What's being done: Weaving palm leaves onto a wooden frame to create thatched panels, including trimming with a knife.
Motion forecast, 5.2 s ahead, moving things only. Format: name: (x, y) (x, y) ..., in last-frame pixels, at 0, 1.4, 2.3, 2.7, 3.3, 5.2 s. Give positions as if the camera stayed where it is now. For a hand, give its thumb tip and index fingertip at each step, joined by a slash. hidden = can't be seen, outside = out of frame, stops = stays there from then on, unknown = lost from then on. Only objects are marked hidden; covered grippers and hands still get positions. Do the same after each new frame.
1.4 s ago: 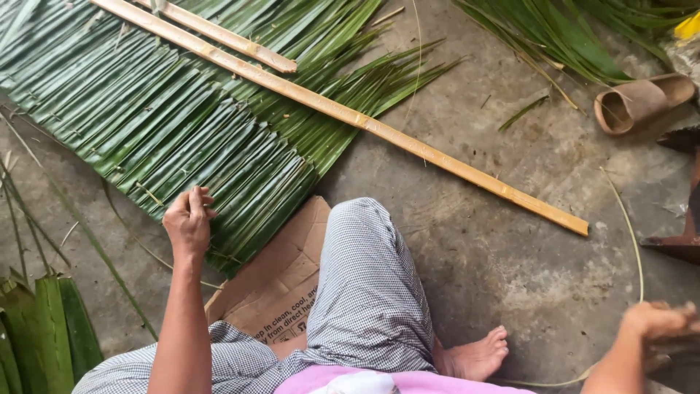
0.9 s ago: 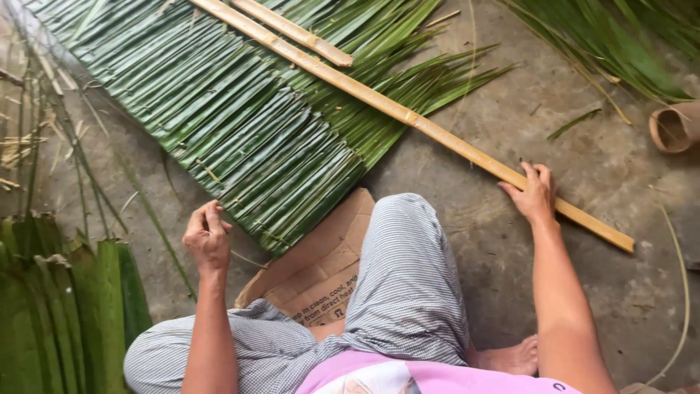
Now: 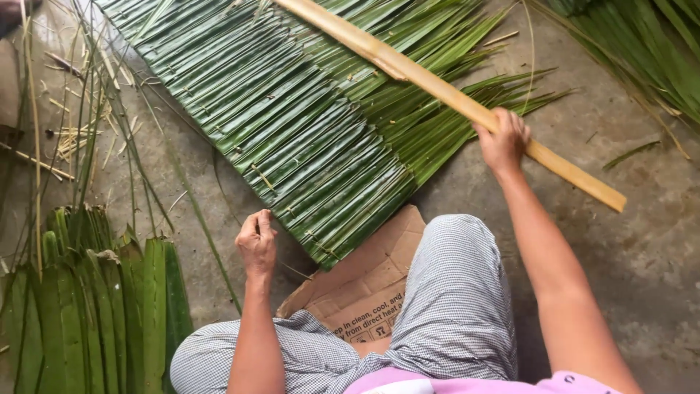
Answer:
long bamboo slat: (443, 91) (357, 97) (366, 76) (365, 76) (376, 82) hidden
second bamboo slat: (350, 42) (350, 42) (350, 42) (369, 83) (381, 90) hidden
left hand: (264, 212)/(272, 214) (267, 205)/(270, 213) (264, 204)/(266, 211) (266, 205)/(268, 212) (266, 203)/(266, 210) (270, 196)/(278, 206)
right hand: (471, 127)/(491, 113) (424, 154)/(431, 134) (392, 109)/(402, 93) (377, 94)/(385, 81) (369, 90)/(384, 79) unknown

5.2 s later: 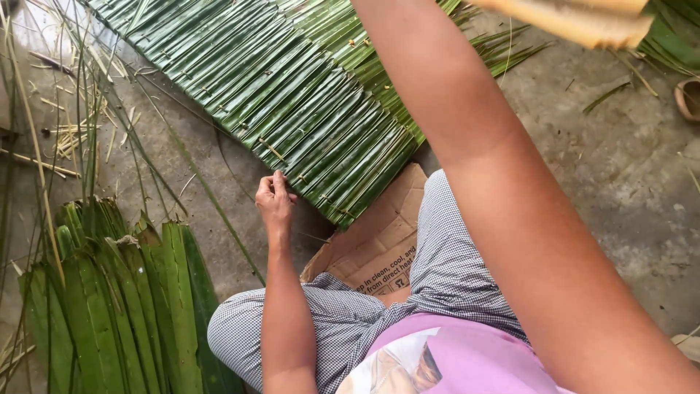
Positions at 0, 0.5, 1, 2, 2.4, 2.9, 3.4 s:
long bamboo slat: hidden (411, 80) (447, 104) (515, 148) (524, 142) (537, 144) (537, 139)
second bamboo slat: hidden (426, 79) (490, 106) (528, 130) (528, 141) (549, 145) (578, 156)
left hand: (277, 172)/(284, 182) (281, 168)/(287, 177) (264, 178)/(272, 183) (262, 180)/(268, 183) (261, 179)/(270, 185) (262, 177)/(272, 182) (262, 175)/(271, 178)

